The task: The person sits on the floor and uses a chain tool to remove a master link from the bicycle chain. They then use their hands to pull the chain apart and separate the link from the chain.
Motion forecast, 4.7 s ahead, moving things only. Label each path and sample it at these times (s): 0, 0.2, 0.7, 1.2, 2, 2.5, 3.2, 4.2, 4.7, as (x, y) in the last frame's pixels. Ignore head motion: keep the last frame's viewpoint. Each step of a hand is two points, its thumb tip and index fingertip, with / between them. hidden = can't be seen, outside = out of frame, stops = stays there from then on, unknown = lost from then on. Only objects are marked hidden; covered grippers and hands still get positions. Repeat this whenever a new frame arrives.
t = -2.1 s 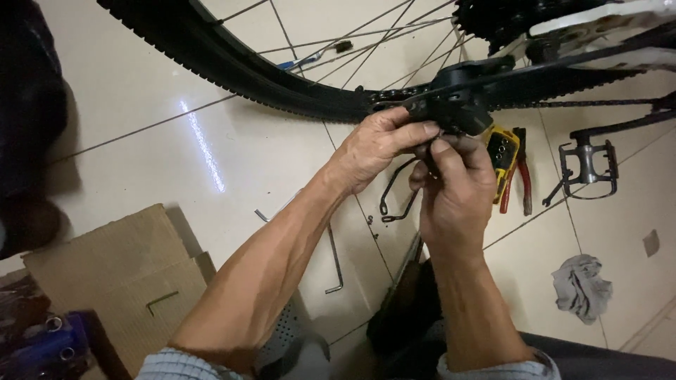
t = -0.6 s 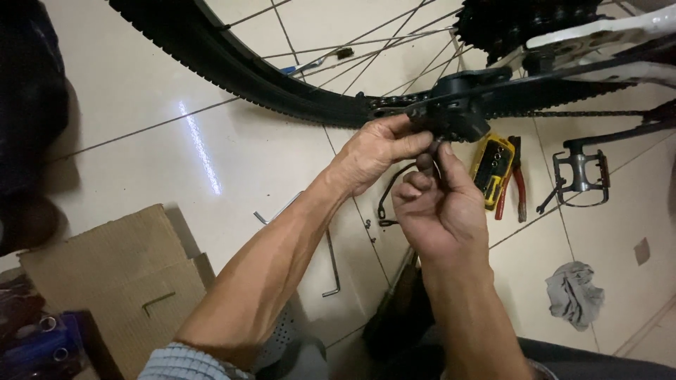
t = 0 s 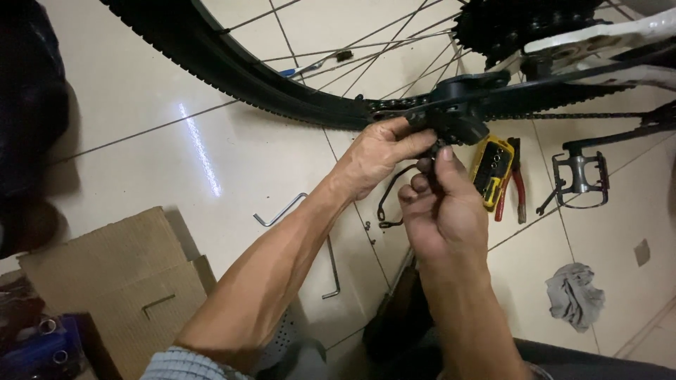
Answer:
left hand: (436, 138)/(440, 122) (434, 138)/(437, 124) (434, 139)/(435, 133) (435, 140)/(441, 135) (421, 143)/(429, 131) (433, 142)/(436, 135) (430, 142)/(433, 135) (433, 141)/(436, 131) (434, 140)/(435, 129)
right hand: (445, 150)/(437, 159) (440, 149)/(436, 155) (443, 146)/(438, 150) (445, 142)/(447, 150) (445, 140)/(455, 148) (453, 145)/(455, 150) (448, 146)/(451, 150) (445, 148)/(448, 152) (442, 147)/(445, 153)

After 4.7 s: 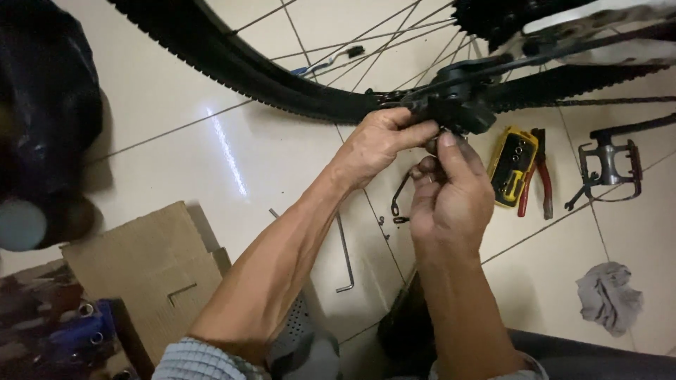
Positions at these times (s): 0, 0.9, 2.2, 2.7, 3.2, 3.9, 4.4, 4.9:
right hand: (446, 135)/(450, 141) (443, 140)/(443, 143) (436, 134)/(436, 145) (436, 138)/(439, 145) (432, 139)/(436, 141) (436, 133)/(435, 134) (425, 135)/(426, 139) (433, 131)/(437, 136)

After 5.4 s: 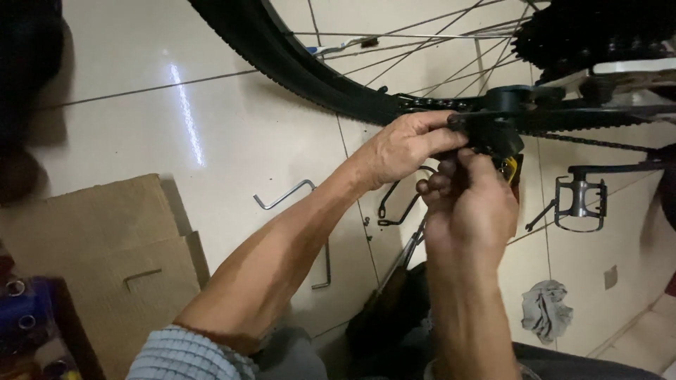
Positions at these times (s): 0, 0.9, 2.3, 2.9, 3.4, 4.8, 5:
left hand: (467, 135)/(476, 142) (462, 149)/(475, 132) (465, 139)/(477, 125) (464, 139)/(479, 130) (466, 145)/(478, 142) (472, 152)/(477, 145) (471, 149)/(474, 146)
right hand: (466, 150)/(463, 155) (461, 158)/(469, 159) (464, 150)/(471, 155) (474, 154)/(473, 165) (474, 156)/(475, 162) (474, 154)/(467, 160) (473, 153)/(467, 165)

